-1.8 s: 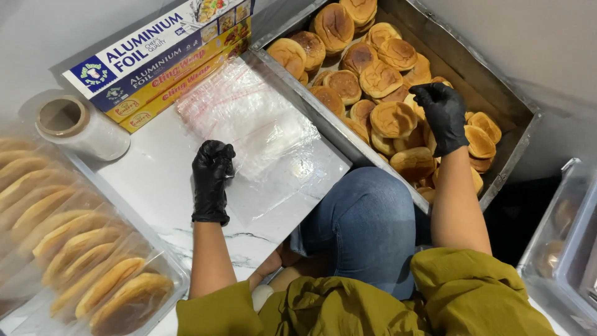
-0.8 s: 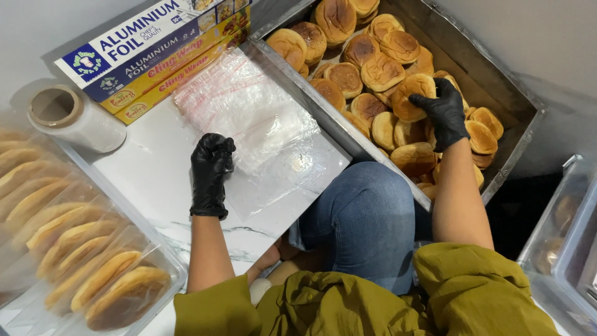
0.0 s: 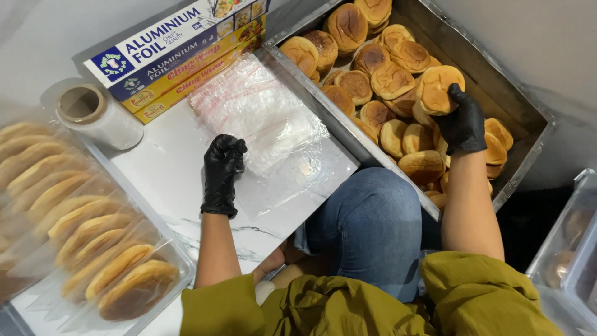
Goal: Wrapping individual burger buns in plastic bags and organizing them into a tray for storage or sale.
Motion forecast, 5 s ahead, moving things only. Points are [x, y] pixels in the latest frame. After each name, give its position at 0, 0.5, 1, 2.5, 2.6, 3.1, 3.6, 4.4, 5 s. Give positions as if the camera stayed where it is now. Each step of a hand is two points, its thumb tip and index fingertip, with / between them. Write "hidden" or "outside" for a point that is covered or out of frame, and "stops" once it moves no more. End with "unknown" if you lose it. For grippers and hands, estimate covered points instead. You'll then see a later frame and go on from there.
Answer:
golden-brown burger bun: [440, 90] [406, 65] [245, 93] [252, 146] [259, 155] [259, 145] [261, 148] [264, 149] [261, 157]
clear plastic bag: [279, 158] [280, 160] [275, 169] [266, 157] [269, 160] [264, 156] [266, 155] [268, 152] [263, 158]
left hand: [245, 145]/[239, 148] [241, 149]/[233, 140] [251, 154]/[245, 147] [233, 139]/[227, 131] [239, 138]/[231, 127] [259, 149]/[255, 137] [256, 149]/[249, 130] [233, 138]/[239, 131] [257, 155]/[251, 143]
right hand: [450, 84]/[448, 85] [421, 50]/[406, 57] [247, 85]/[239, 52] [250, 148]/[225, 119] [250, 153]/[225, 129] [244, 138]/[230, 114] [252, 144]/[239, 118] [259, 145]/[252, 119] [254, 142]/[250, 125]

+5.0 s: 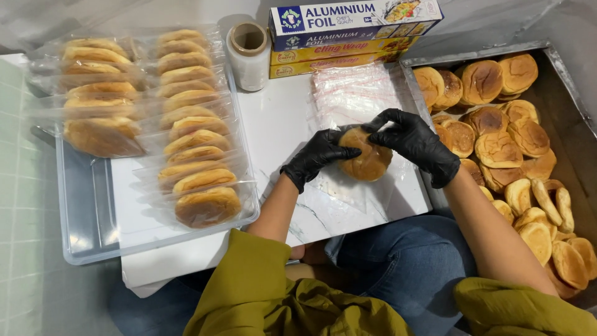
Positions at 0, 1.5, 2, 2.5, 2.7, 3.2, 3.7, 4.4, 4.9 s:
golden-brown burger bun: [365, 154] [352, 136] [349, 135] [361, 125] [360, 125] [347, 107] [364, 124] [359, 131] [381, 114]
clear plastic bag: [365, 156] [354, 135] [350, 133] [366, 114] [366, 113] [347, 91] [366, 109] [364, 121] [389, 103]
left hand: [364, 150]/[362, 138] [357, 131]/[350, 102] [335, 108]/[341, 97] [359, 138]/[352, 111] [358, 138]/[353, 122] [344, 119]/[340, 105] [359, 155]/[357, 121] [341, 112]/[347, 102] [353, 138]/[348, 108]
right hand: [363, 138]/[367, 122] [377, 122]/[380, 97] [366, 97]/[366, 97] [393, 95]/[384, 96] [395, 90]/[386, 93] [373, 130]/[380, 103] [378, 113]/[381, 94] [397, 103]/[390, 105] [392, 101]/[388, 97]

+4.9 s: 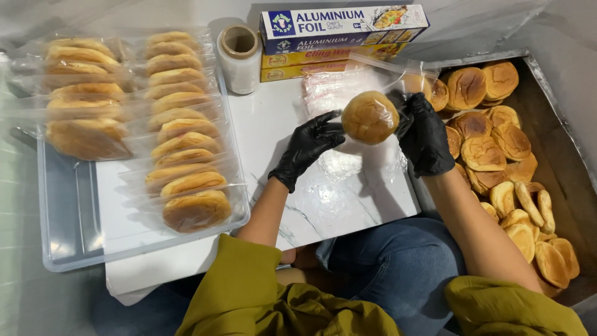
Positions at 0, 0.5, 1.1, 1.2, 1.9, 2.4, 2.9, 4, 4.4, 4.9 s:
golden-brown burger bun: [370, 118] [345, 128] [338, 120] [340, 121] [346, 130] [344, 124] [347, 117] [348, 122] [345, 126] [353, 130]
clear plastic bag: [378, 107] [354, 118] [343, 106] [346, 106] [352, 122] [347, 118] [347, 118] [349, 120] [348, 122] [358, 128]
left hand: [343, 142]/[338, 112] [341, 129]/[334, 112] [333, 122]/[324, 108] [335, 123]/[326, 108] [324, 116]/[333, 111] [322, 111]/[326, 104] [323, 113]/[322, 112] [315, 109]/[317, 114] [311, 112]/[306, 119] [340, 141]/[349, 119]
right hand: [380, 105]/[377, 101] [394, 95]/[395, 97] [357, 127]/[362, 113] [360, 134]/[364, 126] [375, 106]/[375, 106] [379, 109]/[379, 103] [383, 105]/[383, 104] [383, 108]/[392, 107] [381, 105]/[391, 102] [381, 111]/[388, 103]

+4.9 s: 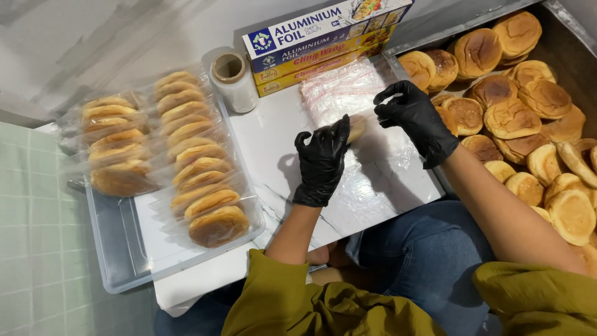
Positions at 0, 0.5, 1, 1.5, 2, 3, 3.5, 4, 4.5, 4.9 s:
golden-brown burger bun: [353, 129] [352, 129] [339, 120] [350, 126] [361, 134] [368, 129] [365, 138] [351, 125] [334, 112] [339, 117]
clear plastic bag: [357, 126] [357, 126] [340, 110] [351, 117] [364, 124] [370, 122] [368, 128] [354, 119] [333, 109] [337, 111]
left hand: [343, 141]/[346, 120] [345, 135]/[342, 117] [343, 127]/[323, 115] [351, 138]/[333, 121] [356, 145]/[343, 130] [351, 144]/[343, 120] [356, 148]/[347, 132] [344, 134]/[335, 123] [326, 122]/[317, 115] [330, 125]/[320, 114]
right hand: [374, 106]/[383, 95] [362, 112]/[367, 73] [360, 121]/[368, 83] [350, 126]/[363, 114] [341, 138]/[339, 133] [345, 122]/[347, 102] [379, 85]/[382, 81] [353, 129]/[366, 97] [359, 149]/[357, 131] [365, 133]/[367, 109]

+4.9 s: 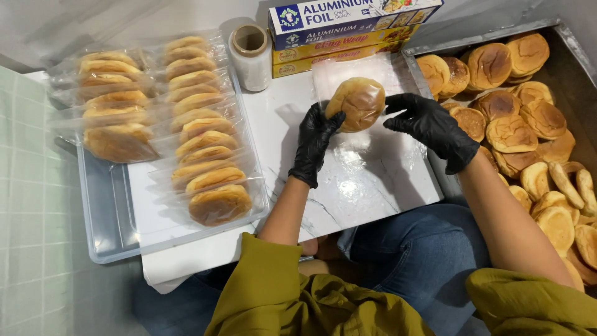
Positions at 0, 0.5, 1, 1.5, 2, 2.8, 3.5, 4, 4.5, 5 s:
golden-brown burger bun: [355, 105] [376, 146] [381, 129] [384, 115] [383, 113] [375, 120] [374, 142] [313, 170] [118, 156] [143, 140]
clear plastic bag: [354, 99] [377, 137] [381, 123] [385, 113] [383, 111] [377, 116] [375, 133] [319, 169] [123, 154] [146, 139]
left hand: [346, 111]/[335, 100] [374, 144]/[366, 124] [355, 120]/[348, 107] [353, 122]/[347, 113] [336, 107]/[334, 106] [330, 108]/[328, 104] [373, 153]/[364, 110] [292, 182]/[295, 154] [101, 166]/[105, 139] [136, 143]/[137, 120]
right hand: [381, 123]/[385, 101] [379, 145]/[386, 68] [387, 123]/[400, 88] [391, 108]/[409, 82] [391, 106]/[409, 77] [383, 115]/[403, 88] [370, 141]/[378, 102] [392, 143]/[380, 86] [400, 109]/[390, 79] [399, 108]/[386, 82]

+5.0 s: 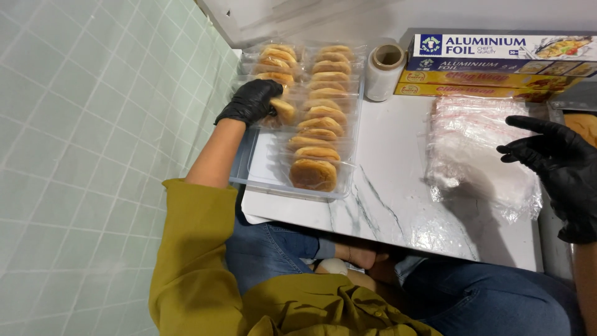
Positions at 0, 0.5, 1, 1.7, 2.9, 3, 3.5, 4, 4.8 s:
golden-brown burger bun: [279, 111] [266, 115] stops
clear plastic bag: [281, 111] [268, 115] [264, 112] [270, 114] [267, 110] stops
left hand: [274, 112]/[281, 96] [262, 114]/[264, 99] [247, 120]/[250, 93] [265, 128]/[267, 91] [461, 161]/[461, 139] [461, 158]/[464, 138] [462, 157]/[464, 150] [455, 146]/[462, 132] [460, 163]/[456, 141]
right hand: [513, 143]/[510, 116] [513, 144]/[510, 120] [512, 146]/[506, 121] [513, 146]/[507, 123] [475, 195]/[486, 143] [479, 190]/[485, 143] [492, 163]/[493, 145] [448, 179]/[454, 143] [502, 139]/[508, 134]

